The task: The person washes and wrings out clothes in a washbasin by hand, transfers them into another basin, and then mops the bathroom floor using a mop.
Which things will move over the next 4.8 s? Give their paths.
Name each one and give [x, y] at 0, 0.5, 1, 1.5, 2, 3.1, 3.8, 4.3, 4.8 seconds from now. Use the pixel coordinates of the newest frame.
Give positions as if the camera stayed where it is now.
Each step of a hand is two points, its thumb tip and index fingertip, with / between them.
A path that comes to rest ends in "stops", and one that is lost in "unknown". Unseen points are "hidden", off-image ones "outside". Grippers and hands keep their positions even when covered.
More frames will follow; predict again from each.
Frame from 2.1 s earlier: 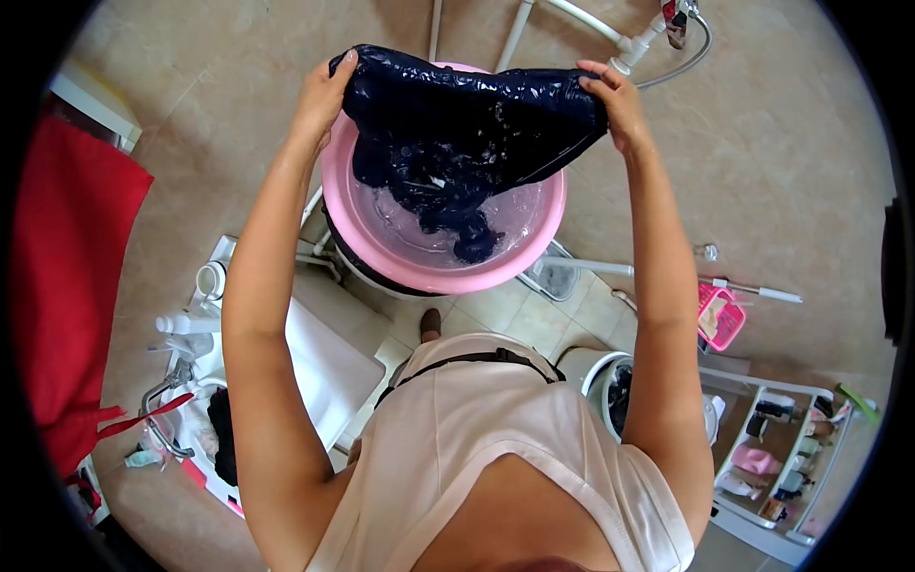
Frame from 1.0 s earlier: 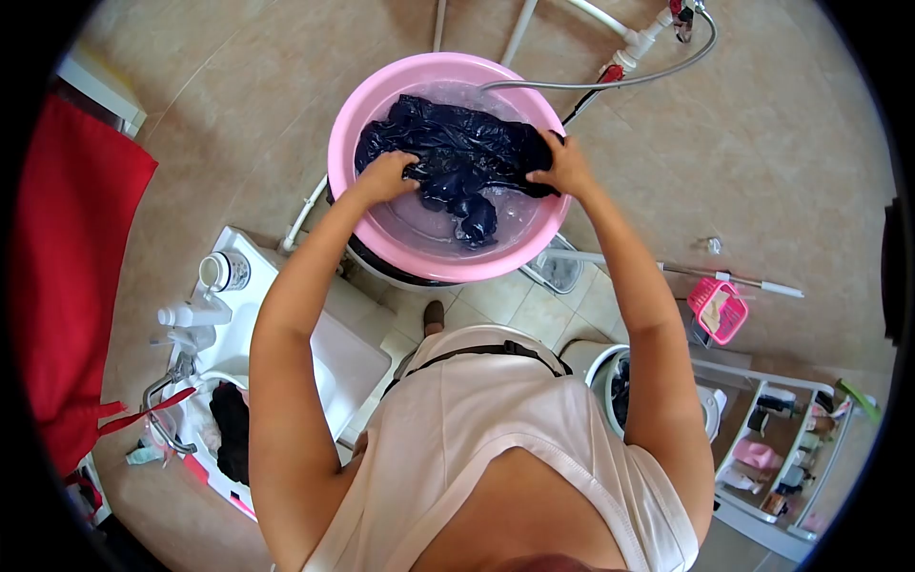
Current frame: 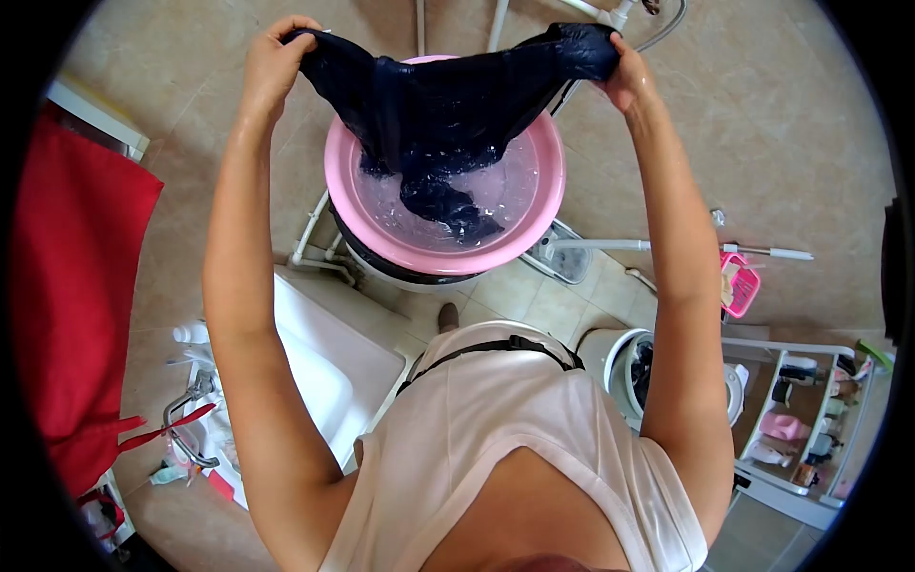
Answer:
dark navy garment: [440, 114] [435, 157] [433, 174] [449, 174] [465, 181] [451, 178] [446, 165] [444, 173] [503, 178]
left hand: [315, 35]/[323, 29] [406, 64]/[414, 56] [432, 82]/[441, 77] [410, 231]/[401, 220] [439, 179]/[420, 168] [569, 203]/[558, 203] [547, 175]/[528, 166] [557, 165]/[538, 182] [490, 134]/[472, 153]
right hand: [609, 32]/[591, 35] [494, 108]/[508, 97] [448, 113]/[447, 125] [625, 84]/[612, 72] [503, 199]/[497, 168] unknown

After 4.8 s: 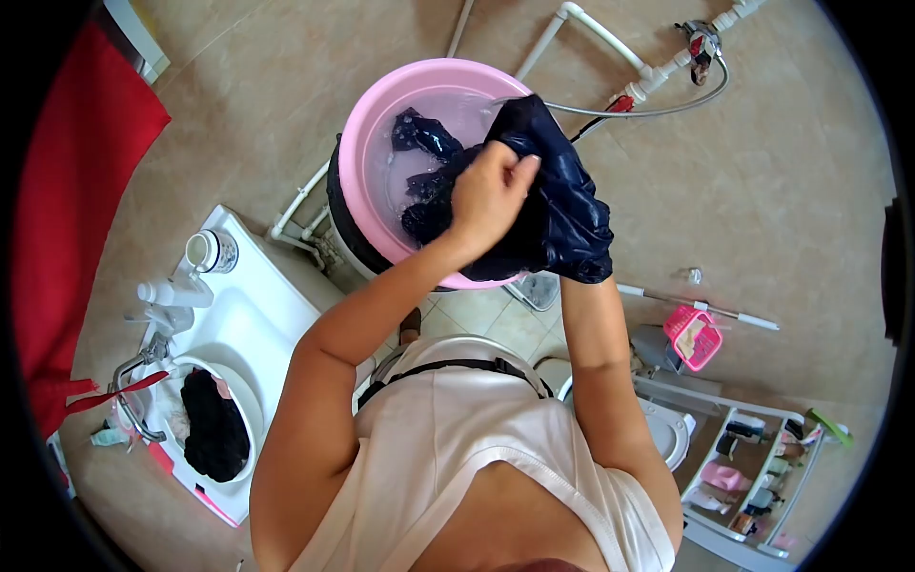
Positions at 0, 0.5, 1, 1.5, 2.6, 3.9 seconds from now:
dark navy garment: [536, 207] [512, 201] [530, 233] [545, 228] [517, 191] [497, 204]
left hand: [537, 162]/[511, 175] [554, 285]/[528, 282] [534, 198]/[508, 208] [546, 304]/[537, 293] [400, 123]/[404, 129] [405, 188]/[402, 169]

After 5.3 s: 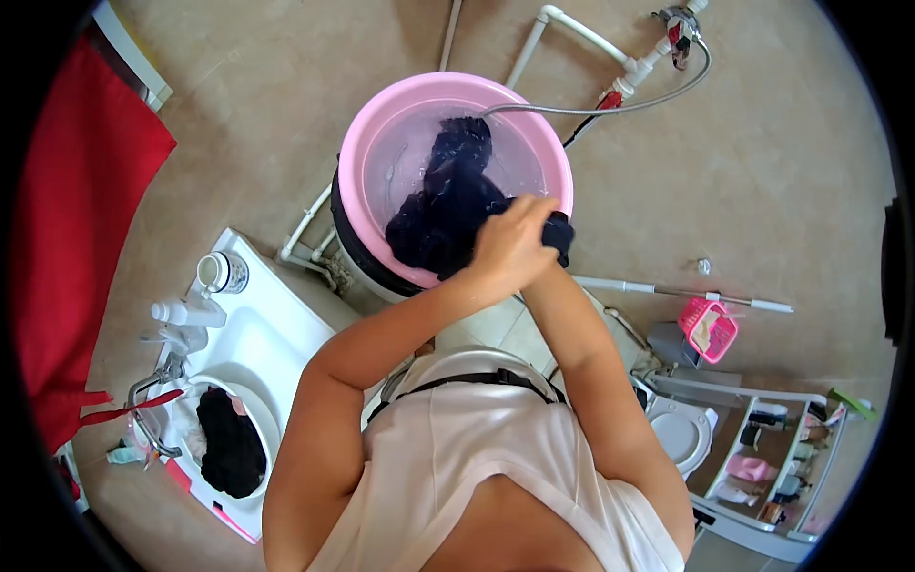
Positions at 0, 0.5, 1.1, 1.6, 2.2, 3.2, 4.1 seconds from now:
dark navy garment: [455, 212] [464, 197] [501, 215] [503, 221] [506, 231] [478, 209] [477, 199]
left hand: [547, 244]/[553, 206] [548, 227]/[539, 220] [493, 194]/[478, 195] [547, 294]/[527, 292] [499, 231]/[498, 236] [346, 116]/[333, 120] [452, 231]/[474, 174]
right hand: [480, 190]/[472, 187] [492, 197]/[485, 193] [474, 193]/[470, 185] [459, 188]/[454, 180] [479, 227]/[477, 214] [596, 193]/[595, 178] [507, 250]/[504, 210]

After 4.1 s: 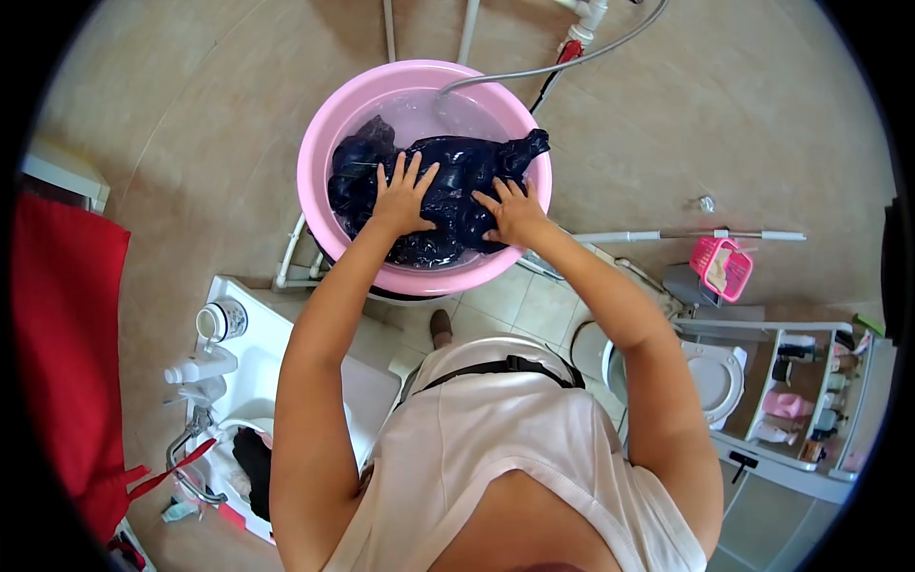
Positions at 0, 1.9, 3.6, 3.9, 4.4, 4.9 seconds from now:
dark navy garment: [446, 189] hidden [669, 169] [689, 254] [664, 365] [649, 371]

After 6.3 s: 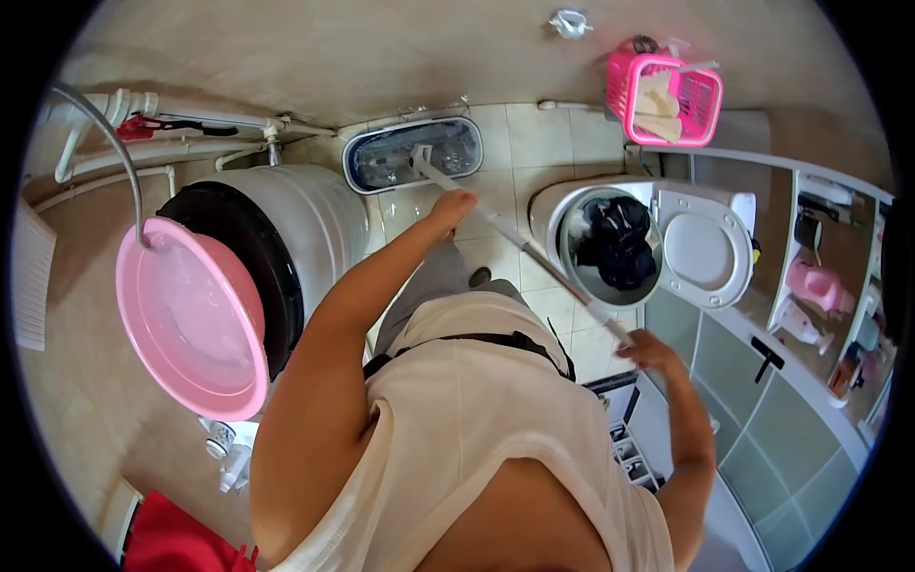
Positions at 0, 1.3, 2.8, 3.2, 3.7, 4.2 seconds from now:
long-handled flat mop: [518, 240] [562, 406] [495, 404] [492, 418] [529, 460] [523, 483]
left hand: [475, 200]/[473, 205] [474, 317]/[466, 313] [518, 392]/[517, 393] [526, 389]/[517, 387] [531, 370]/[525, 368] [487, 338]/[483, 333]
right hand: [620, 352]/[625, 350] [580, 464]/[587, 459] [551, 500]/[562, 496] [552, 493]/[563, 489] [572, 520]/[580, 516] [581, 565]/[587, 556]

